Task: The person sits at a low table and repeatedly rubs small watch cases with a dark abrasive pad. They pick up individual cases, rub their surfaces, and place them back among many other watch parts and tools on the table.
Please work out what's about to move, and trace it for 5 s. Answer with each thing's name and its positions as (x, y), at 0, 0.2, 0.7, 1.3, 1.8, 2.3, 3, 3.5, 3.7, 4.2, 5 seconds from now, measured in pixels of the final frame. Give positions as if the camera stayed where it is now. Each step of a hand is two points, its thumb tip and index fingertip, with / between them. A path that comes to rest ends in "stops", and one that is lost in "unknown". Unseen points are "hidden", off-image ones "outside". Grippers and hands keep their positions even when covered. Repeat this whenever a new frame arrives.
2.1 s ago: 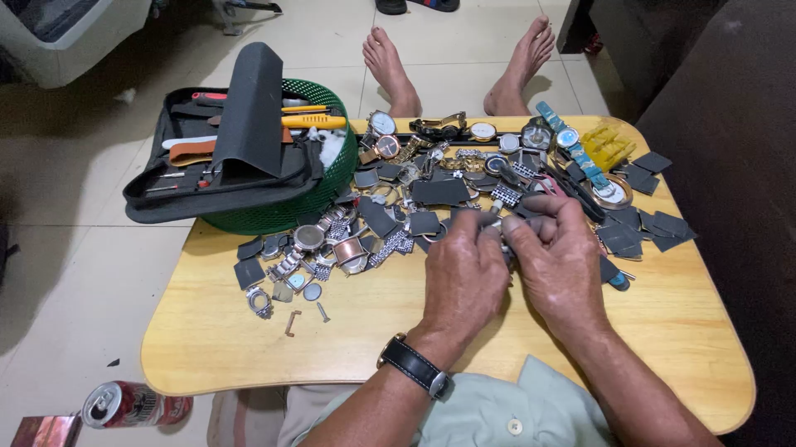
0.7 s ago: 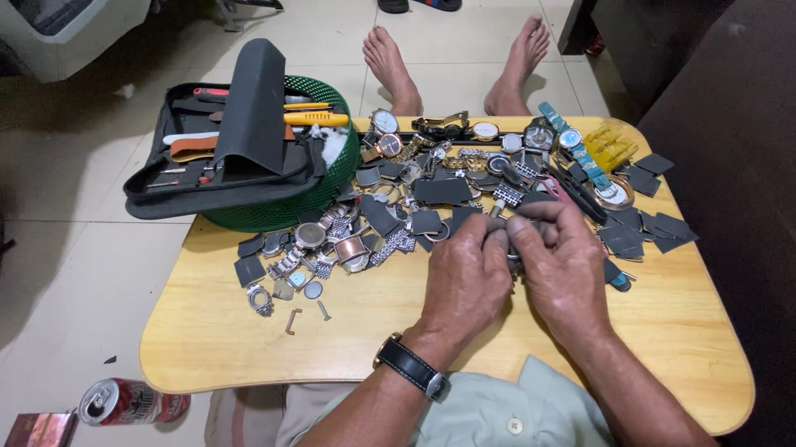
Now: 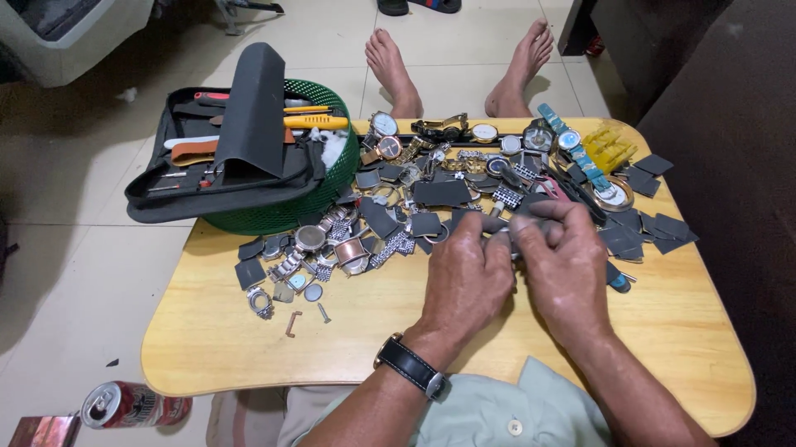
silver round watch case: (511, 246) (516, 251) (503, 241) (507, 245) (508, 244) (516, 247) (513, 246) (504, 245) (513, 249) (498, 235) (503, 243)
dark abrasive pad: (522, 228) (522, 232) (506, 255) (522, 232) (523, 230) (525, 230) (520, 227) (524, 231) (522, 231) (505, 253) (512, 245)
left hand: (494, 239)/(505, 231) (495, 238)/(504, 236) (488, 232)/(495, 228) (489, 235)/(499, 231) (491, 235)/(504, 227) (498, 242)/(508, 238) (497, 242)/(503, 240) (484, 235)/(489, 213) (494, 244)/(503, 234) (477, 229)/(482, 221) (489, 232)/(502, 235)
right hand: (522, 221)/(536, 207) (526, 218)/(539, 205) (512, 227)/(520, 217) (522, 222)/(533, 205) (519, 222)/(534, 206) (530, 214)/(540, 202) (519, 214)/(531, 197) (513, 229)/(529, 208) (526, 217)/(538, 203) (517, 229)/(526, 213) (511, 226)/(522, 211)

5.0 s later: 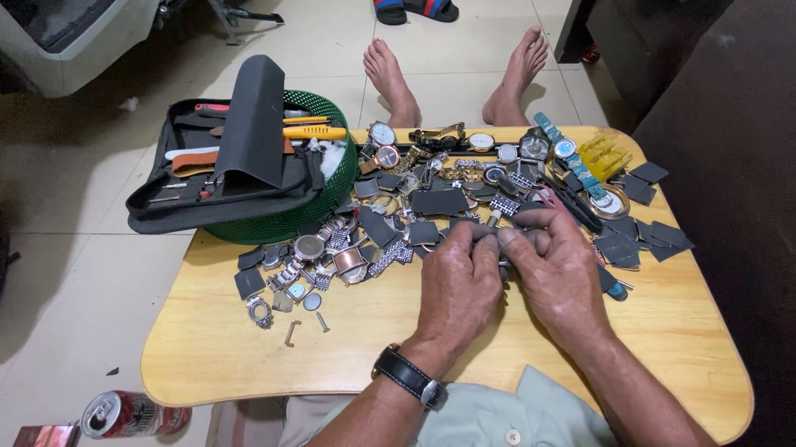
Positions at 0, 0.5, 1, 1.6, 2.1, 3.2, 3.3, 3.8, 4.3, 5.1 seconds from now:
dark abrasive pad: (510, 253) (516, 238) (515, 239) (515, 241) (522, 239) (507, 259) (510, 255) (516, 238) (505, 259) (520, 235)
left hand: (486, 241)/(500, 244) (488, 239)/(499, 242) (482, 240)/(494, 239) (482, 239)/(490, 237) (485, 239)/(498, 239) (478, 236)/(486, 234) (483, 238)/(491, 235) (486, 239)/(494, 240) (482, 237)/(489, 235) (494, 242)/(500, 239)
right hand: (508, 234)/(519, 219) (517, 221)/(527, 211) (512, 224)/(526, 211) (519, 230)/(525, 215) (522, 227)/(528, 214) (518, 238)/(528, 216) (515, 236)/(530, 212) (520, 230)/(532, 211) (511, 238)/(524, 214) (525, 226)/(538, 209)

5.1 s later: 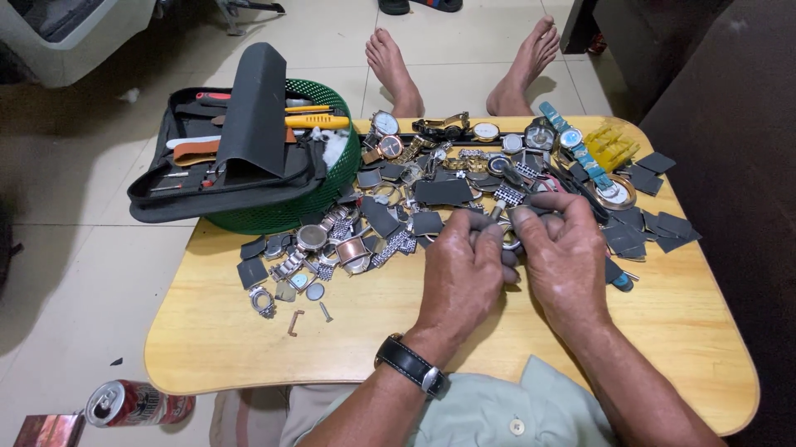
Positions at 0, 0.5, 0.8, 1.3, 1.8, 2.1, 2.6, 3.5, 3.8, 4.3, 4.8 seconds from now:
silver round watch case: (510, 237) (501, 232) (502, 239) (511, 243) (512, 237) (498, 230) (501, 235) (494, 231) (463, 218) (446, 227) (480, 220)
dark abrasive pad: (521, 225) (506, 249) (508, 253) (520, 226) (525, 225) (509, 252) (507, 251) (502, 249) (517, 237) (507, 238) (507, 238)
blue-handled pliers: (613, 272) (613, 272) (613, 272) (613, 272) (613, 272) (613, 272) (613, 272) (613, 272) (613, 272) (555, 220) (578, 198)
left hand: (494, 231)/(501, 228) (489, 227)/(495, 222) (490, 229)/(498, 226) (497, 233)/(503, 231) (493, 238)/(505, 230) (485, 234)/(494, 222) (487, 230)/(493, 226) (474, 228)/(486, 219) (444, 221)/(451, 212) (467, 223)/(469, 231) (485, 217)/(480, 215)
right hand: (525, 215)/(539, 198) (518, 216)/(531, 200) (512, 224)/(526, 202) (519, 214)/(534, 199) (524, 217)/(540, 203) (510, 225)/(528, 204) (513, 228)/(530, 205) (504, 225)/(513, 212) (525, 219)/(530, 212) (566, 226)/(568, 213) (578, 204)/(593, 195)

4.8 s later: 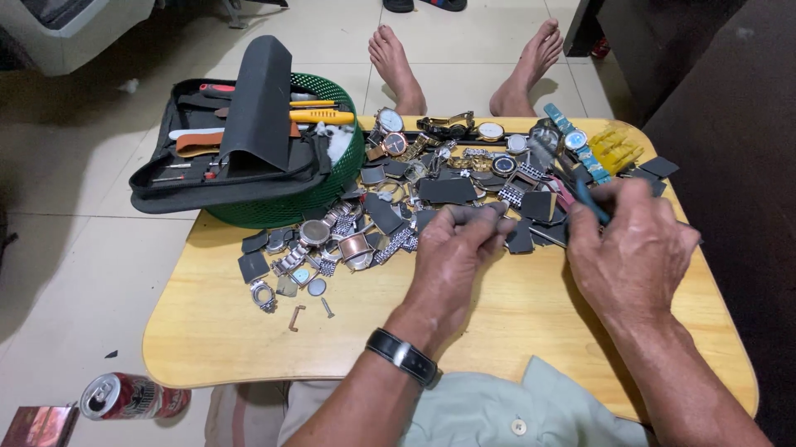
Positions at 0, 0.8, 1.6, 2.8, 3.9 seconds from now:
silver round watch case: (488, 220) (482, 206) (481, 203) (468, 208) (476, 209)
blue-handled pliers: (587, 201) (532, 230) (532, 224) (527, 232) (530, 232)
left hand: (493, 217)/(487, 215) (463, 198)/(472, 199) (462, 194)/(472, 199) (449, 185)/(462, 198) (456, 191)/(458, 199)
right hand: (585, 208)/(601, 198) (527, 232)/(538, 233) (530, 226)/(537, 228) (521, 245)/(538, 239) (525, 242)/(540, 241)

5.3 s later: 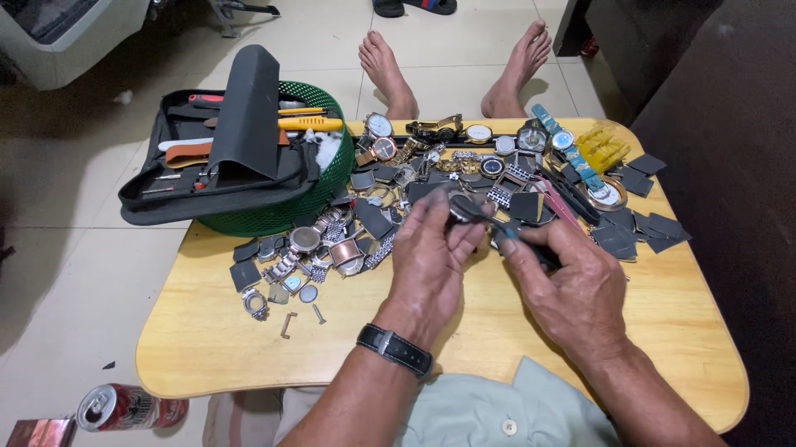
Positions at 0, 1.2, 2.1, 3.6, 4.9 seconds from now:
silver round watch case: (460, 211) (456, 210) (458, 219) (428, 221) (469, 238)
dark abrasive pad: (500, 238) (500, 238) (500, 238) (461, 237) (490, 238)
blue-handled pliers: (512, 233) (508, 237) (533, 225) (591, 227) (591, 227)
left hand: (437, 190)/(446, 188) (432, 201)/(452, 197) (435, 208)/(459, 203) (419, 208)/(423, 201) (469, 234)/(484, 223)
right hand: (509, 244)/(520, 234) (503, 251)/(516, 243) (534, 228)/(541, 225) (470, 232)/(480, 223) (501, 237)/(493, 217)

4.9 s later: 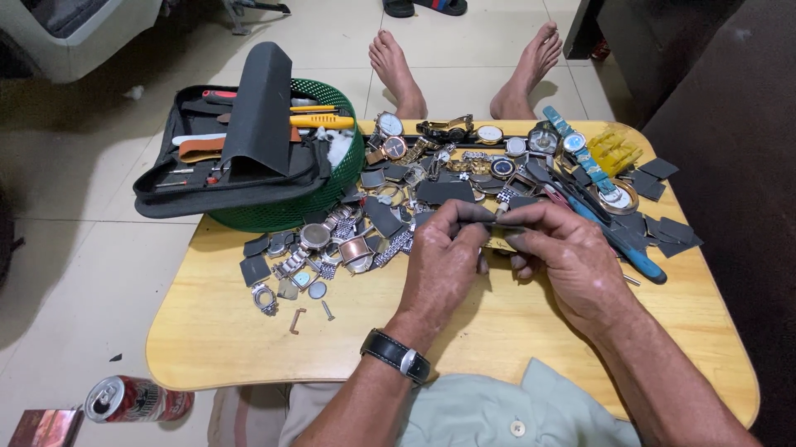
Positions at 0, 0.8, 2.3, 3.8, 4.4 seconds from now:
silver round watch case: (479, 236) (474, 239) (489, 228) (504, 228) (504, 233)
dark abrasive pad: (500, 236) (505, 239) (508, 241) (519, 227) (515, 231)
left hand: (479, 232)/(494, 221) (492, 232)/(487, 218) (492, 233)/(501, 248) (483, 215)/(485, 206) (496, 234)/(495, 218)
right hand: (510, 236)/(503, 215) (510, 223)/(505, 226) (514, 219)/(507, 222) (521, 207)/(528, 196) (520, 216)/(522, 197)

